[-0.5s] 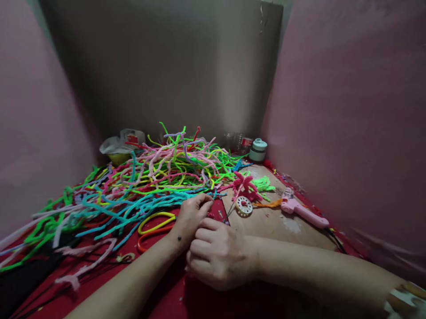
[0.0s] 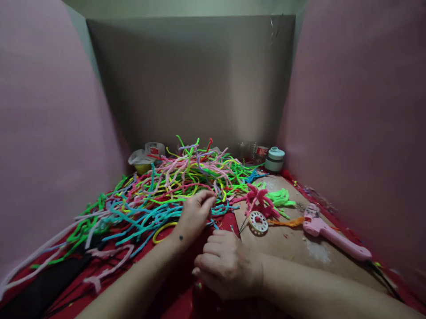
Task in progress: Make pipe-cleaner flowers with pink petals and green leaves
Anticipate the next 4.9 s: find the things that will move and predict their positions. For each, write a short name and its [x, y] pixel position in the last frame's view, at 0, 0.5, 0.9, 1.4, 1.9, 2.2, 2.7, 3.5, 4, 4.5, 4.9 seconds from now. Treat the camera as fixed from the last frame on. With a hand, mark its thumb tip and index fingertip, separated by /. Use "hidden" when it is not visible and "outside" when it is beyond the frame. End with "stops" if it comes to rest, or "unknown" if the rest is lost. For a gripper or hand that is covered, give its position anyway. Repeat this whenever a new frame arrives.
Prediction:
pair of green pipe cleaners: hidden hidden hidden hidden hidden hidden [200, 172] [194, 137] [182, 113] [186, 46] [211, 188]
pile of colorful pipe cleaners: [183, 183] [193, 179] [188, 184] [195, 180] [189, 185] stops
left hand: [212, 196]/[216, 198] [201, 160]/[198, 154] [189, 186]/[193, 183] [193, 162]/[198, 153] [205, 190]/[206, 183] [207, 189]/[206, 186] [196, 175]/[197, 175] [195, 142]/[193, 144] [179, 112]/[180, 111] [187, 63]/[192, 71] [220, 192]/[217, 194]
right hand: [194, 271]/[203, 271] [197, 263]/[209, 266] [196, 264]/[206, 266] [195, 267]/[205, 269] [195, 265]/[205, 268] [196, 263]/[205, 268] [197, 264]/[207, 267] [197, 265]/[207, 268] [197, 266]/[207, 269] [199, 251]/[203, 256] [219, 209]/[210, 210]

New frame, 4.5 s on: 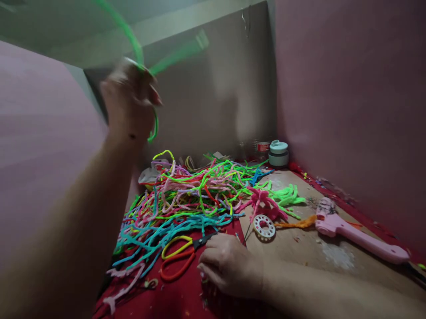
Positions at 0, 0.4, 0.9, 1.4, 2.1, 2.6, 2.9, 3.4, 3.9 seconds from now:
pair of green pipe cleaners: [145, 73] [200, 201] [210, 217] [209, 211] [216, 240] [218, 231] [217, 216] [216, 217] [219, 216]
left hand: [151, 87]/[160, 92] [209, 205]/[208, 206] [209, 218]/[216, 218] [200, 215]/[199, 210] [209, 256]/[213, 256] [235, 252]/[234, 259] [217, 223]/[215, 221] [217, 225]/[214, 216] [219, 227]/[219, 214]
right hand: [201, 267]/[207, 271] [211, 223]/[204, 224] [216, 214]/[213, 218] [222, 205]/[223, 211] unknown

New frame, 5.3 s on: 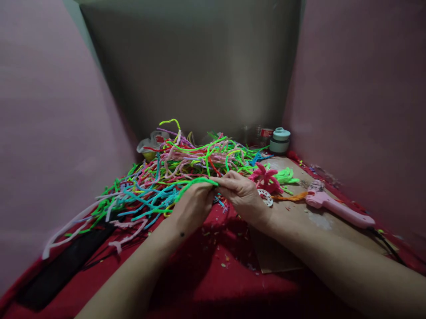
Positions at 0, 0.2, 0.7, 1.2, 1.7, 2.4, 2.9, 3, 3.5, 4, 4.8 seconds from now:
pair of green pipe cleaners: [214, 183] [218, 185] [228, 174] [215, 184] [208, 185] [199, 185] [190, 189] [190, 188] [207, 193] [209, 189] [219, 183]
left hand: [215, 191]/[219, 197] [216, 192]/[218, 192] [227, 189]/[223, 205] [213, 180]/[215, 187] [201, 168]/[200, 177] [193, 166]/[197, 171] [190, 167]/[190, 170] [191, 167]/[191, 171] [210, 178]/[210, 186] [211, 176]/[207, 186] [212, 187]/[219, 183]
right hand: [217, 188]/[206, 181] [220, 189]/[209, 184] [227, 178]/[219, 177] [216, 193]/[208, 195] [218, 195]/[205, 199] [210, 196]/[208, 205] [204, 217]/[197, 228] [204, 219]/[196, 231] [208, 194]/[204, 199] [213, 195]/[215, 199] [222, 186]/[222, 188]

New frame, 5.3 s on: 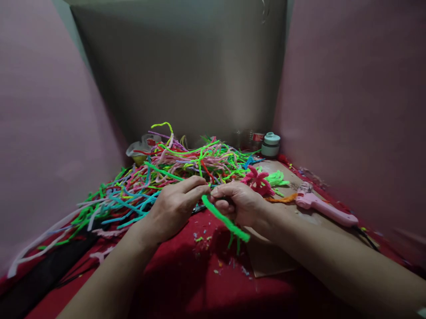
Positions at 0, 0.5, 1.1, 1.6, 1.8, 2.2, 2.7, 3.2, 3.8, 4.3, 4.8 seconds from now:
pair of green pipe cleaners: [210, 191] [206, 202] [208, 188] [208, 187] [206, 185] [205, 188] [203, 200] [208, 212] [218, 212] [214, 213] [216, 215]
left hand: [201, 196]/[211, 196] [204, 199]/[191, 209] [203, 190]/[205, 188] [211, 192]/[207, 196] [206, 188]/[202, 191] [202, 185]/[199, 191] [198, 189]/[192, 197] [202, 194]/[196, 203] [206, 191]/[203, 196] [205, 190]/[203, 195] [206, 185]/[208, 186]
right hand: [215, 196]/[217, 199] [212, 212]/[213, 224] [210, 192]/[217, 195] [213, 195]/[215, 209] [211, 192]/[211, 205] [205, 197]/[212, 212] [206, 212]/[204, 225] [208, 195]/[208, 204] [204, 198]/[206, 203] [203, 198]/[203, 207] [202, 203]/[201, 208]

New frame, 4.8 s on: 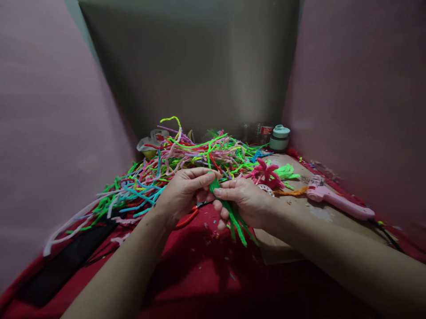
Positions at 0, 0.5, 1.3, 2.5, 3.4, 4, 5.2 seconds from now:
pair of green pipe cleaners: [226, 204] [220, 209] [213, 195] [209, 187] [214, 187] [219, 190] [219, 187]
left hand: [216, 175]/[217, 177] [212, 174]/[211, 181] [212, 172]/[205, 180] [203, 168]/[190, 180] [215, 182]/[218, 176] [218, 195]/[220, 202] [218, 192]/[219, 197]
right hand: [212, 193]/[212, 198] [212, 203]/[205, 206] [210, 203]/[207, 208] [213, 197]/[208, 205] [219, 194]/[220, 202] [217, 193]/[223, 203] [222, 184]/[222, 189]

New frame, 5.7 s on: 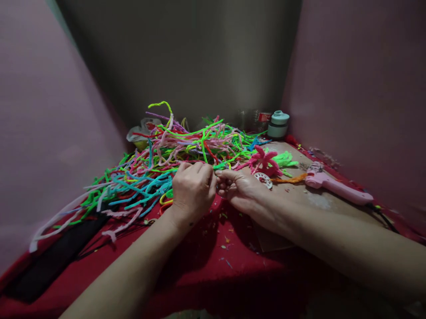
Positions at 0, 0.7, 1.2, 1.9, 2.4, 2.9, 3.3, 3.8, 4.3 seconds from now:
pair of green pipe cleaners: [216, 173] [216, 183] [206, 159] [202, 163] [203, 164] [206, 166] [206, 164] [208, 171] [205, 172]
left hand: [213, 173]/[212, 179] [208, 180]/[211, 188] [200, 160]/[201, 159] [215, 172]/[205, 180] [212, 166]/[207, 173] [203, 158]/[194, 166] [203, 160]/[196, 161] [208, 164]/[202, 174] [195, 155]/[191, 168]
right hand: [216, 175]/[221, 176] [216, 183]/[219, 187] [218, 171]/[221, 181] [211, 181]/[217, 189] [214, 178]/[219, 191] [216, 176]/[221, 189] [217, 175]/[221, 187] [217, 181]/[220, 191] [214, 185]/[217, 191]

